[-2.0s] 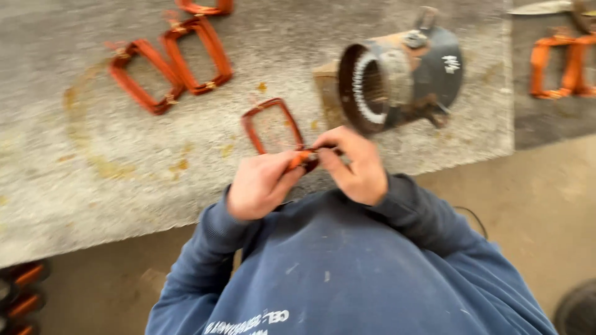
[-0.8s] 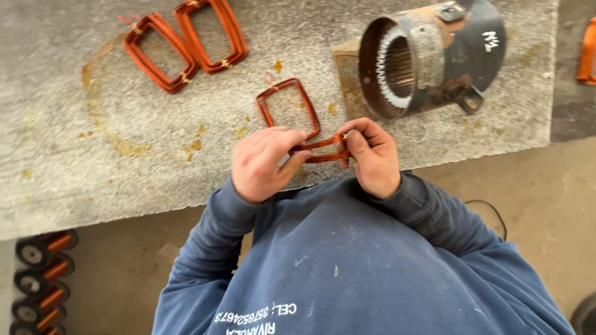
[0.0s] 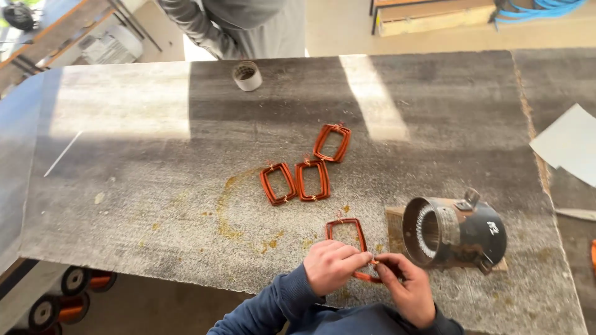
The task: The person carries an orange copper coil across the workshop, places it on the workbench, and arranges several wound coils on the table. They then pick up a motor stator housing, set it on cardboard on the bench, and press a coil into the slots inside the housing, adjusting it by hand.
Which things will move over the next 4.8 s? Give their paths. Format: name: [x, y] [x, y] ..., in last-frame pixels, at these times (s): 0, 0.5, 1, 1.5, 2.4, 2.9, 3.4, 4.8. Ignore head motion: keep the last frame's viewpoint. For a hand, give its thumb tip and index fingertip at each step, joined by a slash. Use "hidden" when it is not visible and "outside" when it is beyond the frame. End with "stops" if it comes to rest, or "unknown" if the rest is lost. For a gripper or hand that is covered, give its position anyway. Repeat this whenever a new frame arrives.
orange copper wire coil: [370, 269] [360, 265] [362, 265] [355, 271] [365, 269] [361, 271] [365, 274] [367, 276]
left hand: [355, 267]/[370, 257] [333, 258]/[336, 245] [342, 262]/[355, 252] [351, 284]/[356, 283] [357, 266]/[363, 275] [346, 261]/[356, 272] [354, 296]/[361, 283] [363, 288]/[367, 280]
right hand: [381, 268]/[377, 260] [383, 262]/[379, 260] [380, 268]/[375, 262] [359, 277]/[355, 265] [372, 271]/[372, 264] [368, 275]/[370, 267] [376, 271]/[377, 265] [371, 297]/[374, 288]

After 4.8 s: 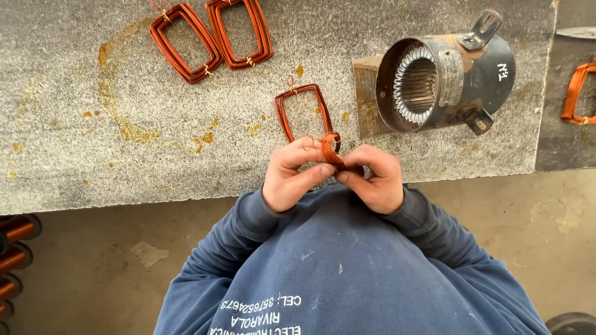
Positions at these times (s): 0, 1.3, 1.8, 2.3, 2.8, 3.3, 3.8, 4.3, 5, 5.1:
orange copper wire coil: [332, 154] [332, 152] [333, 152] [339, 152] [340, 146] [323, 137] [333, 138] [327, 150] [317, 138] [323, 142]
left hand: [330, 170]/[334, 159] [325, 170]/[325, 160] [332, 171]/[333, 153] [331, 168]/[331, 156] [330, 169]/[330, 155] [323, 158]/[324, 145] [313, 158]/[317, 144] [322, 169]/[331, 151] [306, 165]/[315, 141] [305, 162]/[314, 146]
right hand: [339, 174]/[342, 164] [344, 168]/[348, 157] [342, 165]/[346, 156] [338, 167]/[344, 152] [344, 162]/[349, 149] [336, 167]/[336, 150] [351, 165]/[353, 152] [329, 168]/[330, 154] [329, 168]/[320, 152] [344, 168]/[332, 149]

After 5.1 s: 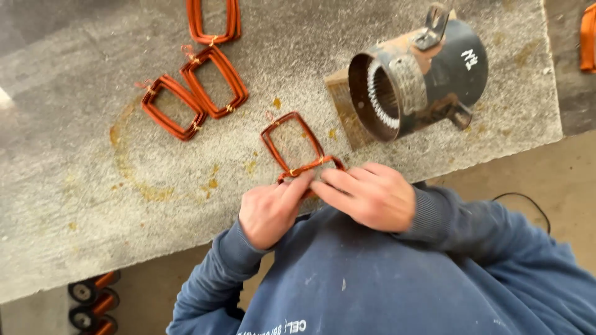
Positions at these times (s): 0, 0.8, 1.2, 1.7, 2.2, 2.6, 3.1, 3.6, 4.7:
orange copper wire coil: [310, 173] [314, 136] [322, 136] [386, 128] [371, 136] [353, 140] [369, 121] [365, 129] [358, 147]
motor stator housing: [417, 80] [393, 112] [378, 130] [357, 120] [345, 136] [333, 146] [353, 126] [346, 132] [330, 145]
brown cardboard sheet: [346, 110] [336, 132] [373, 118] [406, 92] stops
left hand: [300, 194]/[305, 177] [307, 159]/[312, 145] [325, 167]/[336, 149] [353, 162]/[355, 123] [314, 155]/[317, 158] [271, 145]/[276, 144] [340, 136]/[334, 111] [328, 142]/[322, 125] [277, 148]/[292, 157]
right hand: [335, 195]/[317, 181] [433, 131]/[442, 111] [428, 153]/[411, 124] [413, 139]/[401, 122] [404, 124]/[389, 118] [402, 134]/[387, 125] [398, 130]/[396, 125] [401, 130]/[403, 128] [391, 141]/[399, 134]

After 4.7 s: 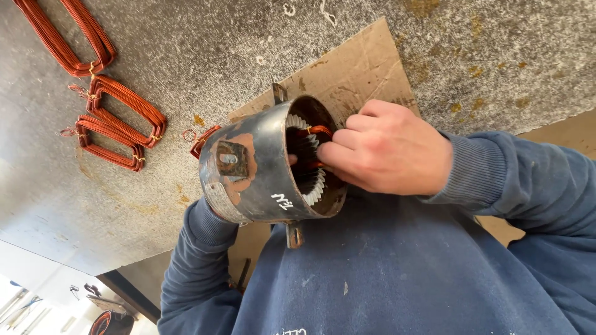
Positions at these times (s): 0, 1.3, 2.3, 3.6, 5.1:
orange copper wire coil: [315, 144] [305, 156] [321, 135] stops
left hand: [235, 149]/[257, 149] [225, 170]/[236, 162] [230, 143]/[255, 128] [235, 133]/[245, 137] [229, 139]/[242, 131]
right hand: [329, 167]/[338, 156] [329, 165]/[326, 151] [332, 160]/[319, 147] [326, 166]/[330, 146] [334, 165]/[326, 147]

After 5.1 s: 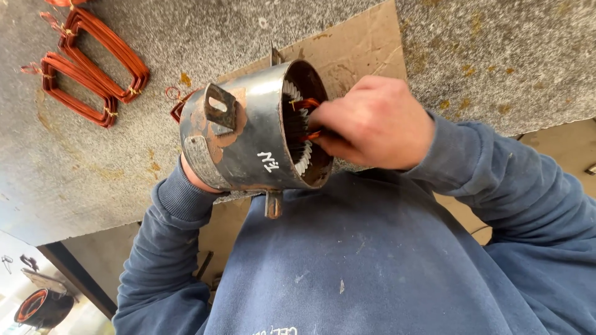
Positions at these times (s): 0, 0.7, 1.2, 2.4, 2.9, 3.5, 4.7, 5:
orange copper wire coil: [308, 118] [303, 123] [294, 124] [296, 127] [301, 119] hidden hidden hidden
motor stator housing: [256, 128] [253, 132] [245, 134] [246, 136] [250, 128] [282, 108] [310, 58] [310, 72]
left hand: [214, 109]/[228, 104] [193, 112]/[213, 102] [191, 126]/[209, 115] [194, 126]/[211, 118] [213, 117]/[225, 114] [259, 145]/[255, 116] [275, 118]/[269, 103] [280, 120]/[270, 104]
right hand: [320, 144]/[316, 124] [319, 146]/[312, 128] [318, 140]/[312, 126] [317, 133]/[325, 126] [318, 142]/[325, 126] [330, 128]/[328, 105] [372, 52]/[370, 36] [372, 75]/[362, 63]

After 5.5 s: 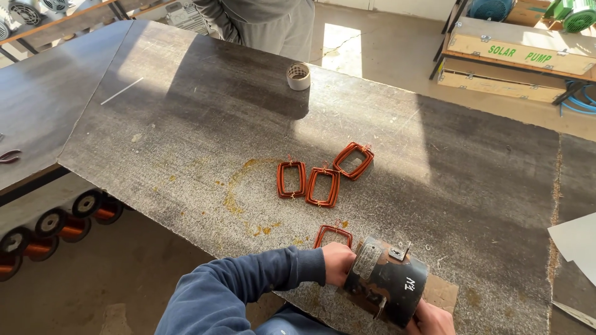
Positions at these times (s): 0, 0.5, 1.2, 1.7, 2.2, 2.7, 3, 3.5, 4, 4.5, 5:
motor stator housing: [386, 281] [384, 279] [385, 281] [382, 281] [381, 281] [383, 284] [384, 284] [383, 283] [364, 272] [352, 274] [355, 268]
left hand: [355, 285]/[355, 273] [350, 276]/[349, 268] [350, 283]/[346, 270] [352, 285]/[351, 274] [349, 280]/[345, 271] [349, 282]/[348, 271] [350, 287]/[350, 274] [349, 281]/[349, 273] [337, 278]/[349, 268] [342, 286]/[364, 265] [334, 236]/[330, 248]
right hand: [404, 314]/[404, 286] [405, 310]/[411, 300] [406, 316]/[409, 307] [403, 314]/[405, 301] [404, 311]/[408, 304] [402, 316]/[405, 305] [403, 315]/[404, 303] [408, 315]/[410, 307] [395, 312]/[405, 304] [410, 333]/[398, 304] [400, 317]/[383, 291]

